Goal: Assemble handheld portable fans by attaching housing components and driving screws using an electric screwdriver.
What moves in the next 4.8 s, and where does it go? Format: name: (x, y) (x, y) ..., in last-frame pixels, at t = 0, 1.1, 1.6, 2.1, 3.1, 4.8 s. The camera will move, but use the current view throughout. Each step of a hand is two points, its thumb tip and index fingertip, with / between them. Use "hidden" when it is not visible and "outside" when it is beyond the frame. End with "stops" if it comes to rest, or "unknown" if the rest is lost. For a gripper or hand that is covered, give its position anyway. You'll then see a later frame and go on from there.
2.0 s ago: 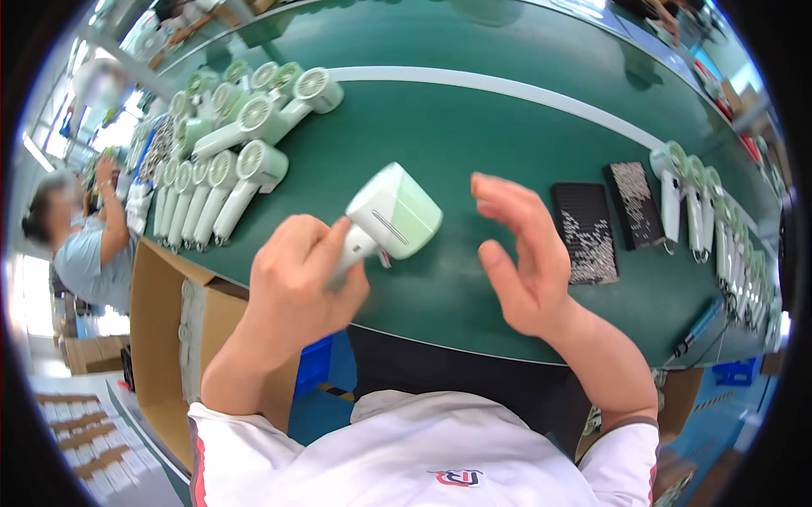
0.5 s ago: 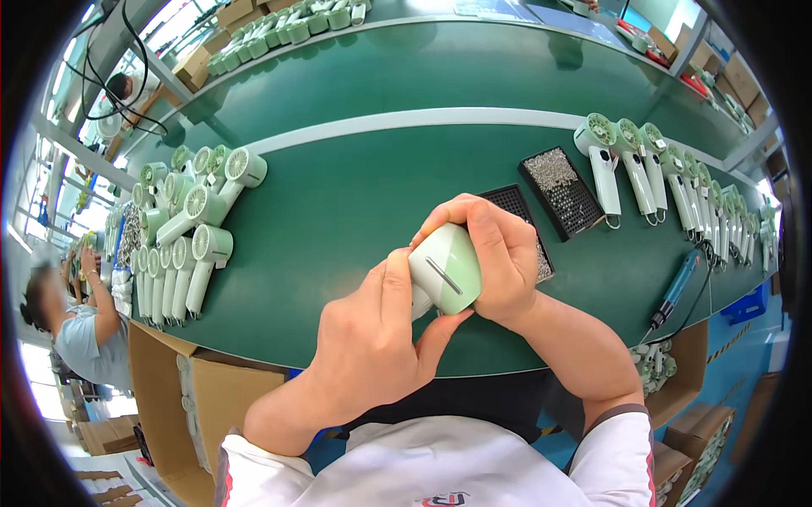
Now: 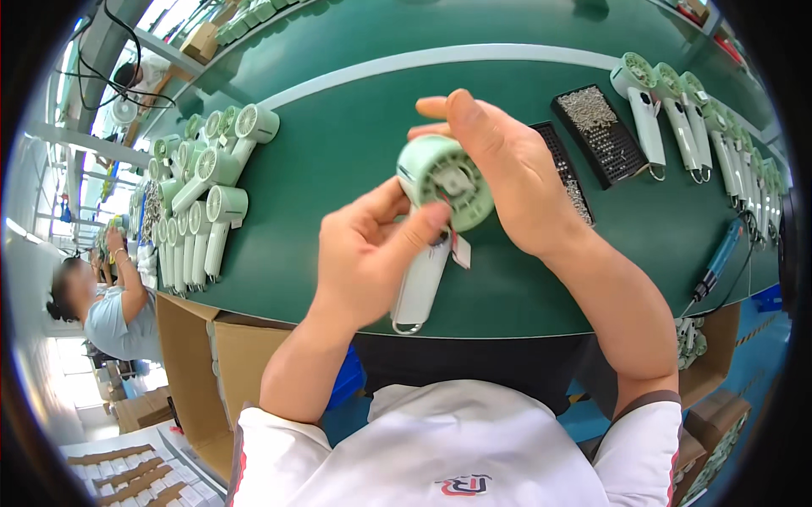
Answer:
green and white handheld fan: (433, 228) (355, 152) (367, 184) (415, 173) (429, 172) (478, 162)
teal electric screwdriver: (718, 259) (718, 259) (718, 259) (718, 259) (718, 259) (764, 139)
left hand: (440, 209)/(442, 176) (323, 176)/(298, 132) (340, 127)/(332, 98) (413, 125)/(400, 115) (428, 220)/(436, 191) (494, 243)/(499, 204)
right hand: (462, 93)/(423, 116) (401, 244)/(401, 165) (417, 215)/(378, 222) (427, 210)/(439, 224) (448, 217)/(453, 216) unknown

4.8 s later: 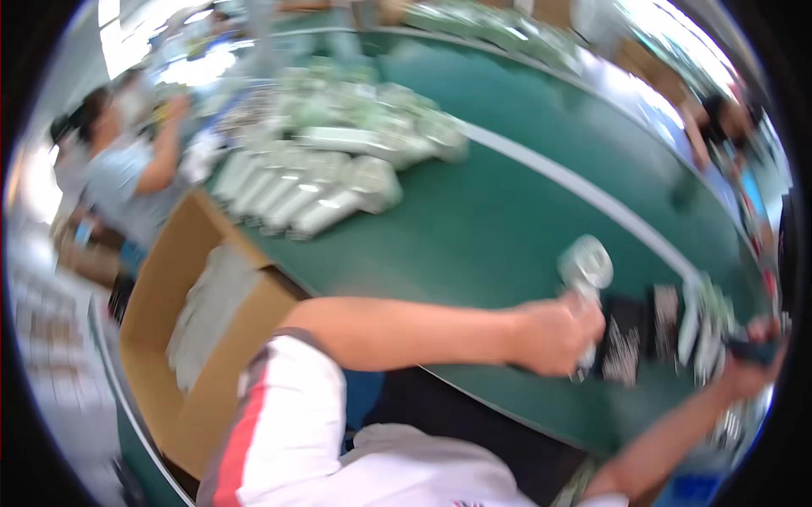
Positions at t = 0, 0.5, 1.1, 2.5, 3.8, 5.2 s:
green and white handheld fan: (585, 293) (563, 281) (559, 276) (562, 277) (565, 277) (566, 283)
teal electric screwdriver: (751, 349) (706, 308) (692, 295) (698, 307) (681, 345) (684, 352)
left hand: (565, 354)/(583, 329) (554, 329)/(571, 316) (549, 322)/(567, 315) (548, 327)/(569, 309) (546, 332)/(572, 311) (559, 332)/(581, 309)

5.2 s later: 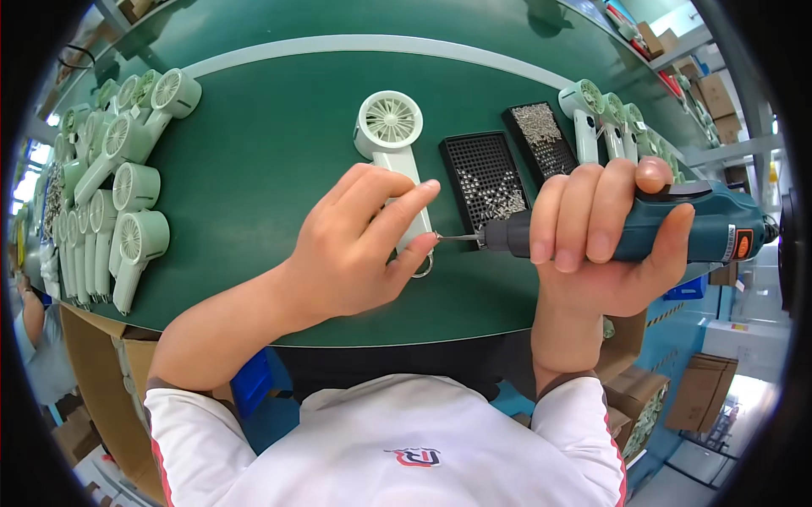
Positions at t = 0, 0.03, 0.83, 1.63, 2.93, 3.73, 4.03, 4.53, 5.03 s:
green and white handheld fan: (397, 165) (402, 165) (401, 170) (399, 159) (407, 171) (406, 169) (406, 170) (403, 166) (416, 164)
teal electric screwdriver: (634, 228) (639, 229) (623, 238) (604, 233) (571, 233) (537, 270) (545, 264) (659, 238) (640, 245)
left hand: (420, 231)/(432, 193) (426, 235)/(439, 199) (444, 245)/(434, 233) (409, 235)/(444, 208) (414, 248)/(439, 217) (413, 245)/(435, 211) (413, 245)/(438, 210) (409, 243)/(435, 216) (426, 229)/(448, 203)
right hand: (695, 227)/(659, 173) (696, 229)/(661, 177) (694, 245)/(656, 181) (666, 224)/(601, 157) (563, 223)/(504, 159) (491, 264)/(483, 234) (504, 252)/(482, 225) (666, 215)/(652, 193) (628, 245)/(636, 259)

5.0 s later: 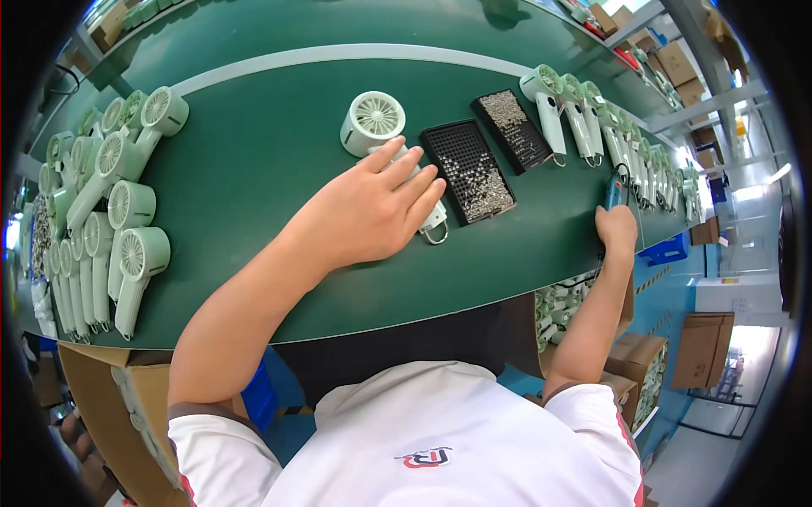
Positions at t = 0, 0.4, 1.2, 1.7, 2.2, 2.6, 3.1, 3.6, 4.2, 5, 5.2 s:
green and white handheld fan: (396, 152) (392, 154) (397, 153) (391, 137) (360, 132) (437, 187) (442, 214) (430, 210) (429, 213) (384, 208) (395, 224)
left hand: (413, 210)/(430, 184) (415, 210)/(431, 182) (387, 193)/(378, 71) (322, 158)/(336, 74) (386, 178)/(393, 151) (420, 235)/(413, 203) (414, 259)/(398, 245) (457, 253)/(407, 149) (434, 250)/(401, 175) (386, 142)/(396, 187) (404, 171)/(393, 215)
right hand: (601, 207)/(611, 219) (598, 204)/(613, 219) (457, 207)/(475, 174) (433, 232)/(464, 196) (416, 204)/(385, 193) (597, 110)/(467, 78) (544, 124)/(461, 141) (512, 137)/(441, 148) (511, 142)/(437, 155) (415, 190)/(401, 98) (417, 199)/(397, 136)

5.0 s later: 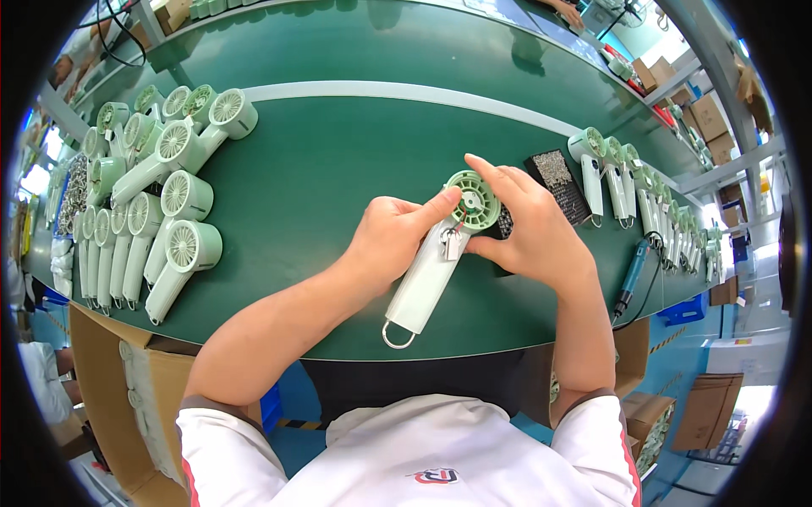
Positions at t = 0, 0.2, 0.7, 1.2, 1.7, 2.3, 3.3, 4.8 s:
green and white handheld fan: (441, 251) (447, 266) (453, 273) (466, 271) (468, 271) (464, 269) (456, 270) (472, 265)
teal electric screwdriver: (631, 278) (631, 278) (631, 278) (631, 278) (631, 278) (631, 278) (628, 271) (581, 165)
left hand: (453, 193)/(453, 234) (464, 221)/(444, 258) (449, 250)/(413, 228) (460, 252)/(473, 190) (466, 253)/(472, 201) (463, 260)/(468, 192) (453, 246)/(454, 194) (457, 255)/(467, 199)
right hand: (470, 239)/(471, 155) (469, 247)/(462, 188) (466, 258)/(449, 208) (478, 249)/(457, 200) (485, 260)/(467, 191) (477, 257)/(467, 191) (616, 254)/(629, 278) (606, 156)/(576, 137)

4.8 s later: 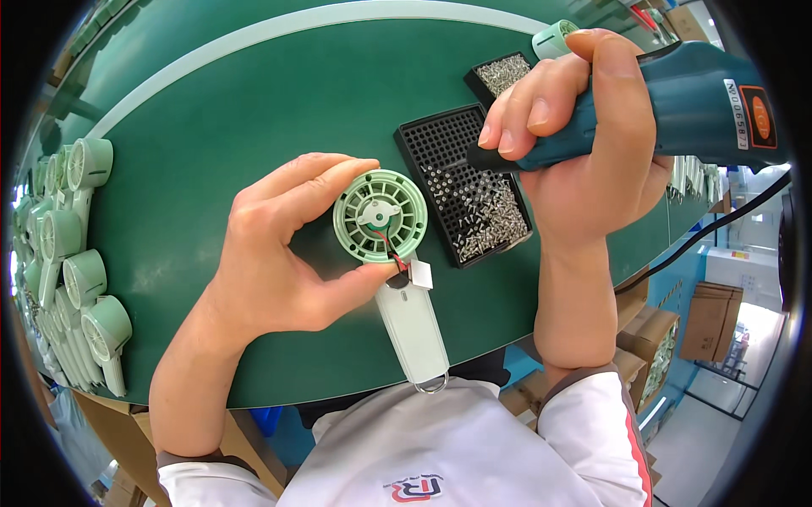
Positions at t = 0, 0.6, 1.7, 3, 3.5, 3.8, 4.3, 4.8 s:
green and white handheld fan: (401, 279) (401, 279) (401, 278) (403, 279) (401, 284) (431, 271) (422, 284) (417, 290)
teal electric screwdriver: (628, 117) (627, 110) (672, 152) (651, 170) (603, 208) (504, 283) (571, 253) (694, 168)
left hand: (378, 260)/(374, 169) (379, 259)/(376, 169) (389, 257)/(382, 174) (392, 265)/(387, 180) (400, 261)/(392, 190) (425, 246)/(407, 199) (419, 255)/(415, 200) (401, 265)/(396, 182)
right hand: (643, 75)/(572, 29) (601, 62)/(542, 41) (743, 110)/(680, 20) (658, 89)/(421, 6) (439, 144)/(371, 108) (440, 130)/(414, 124) (403, 141)/(411, 152) (688, 127)/(654, 82)

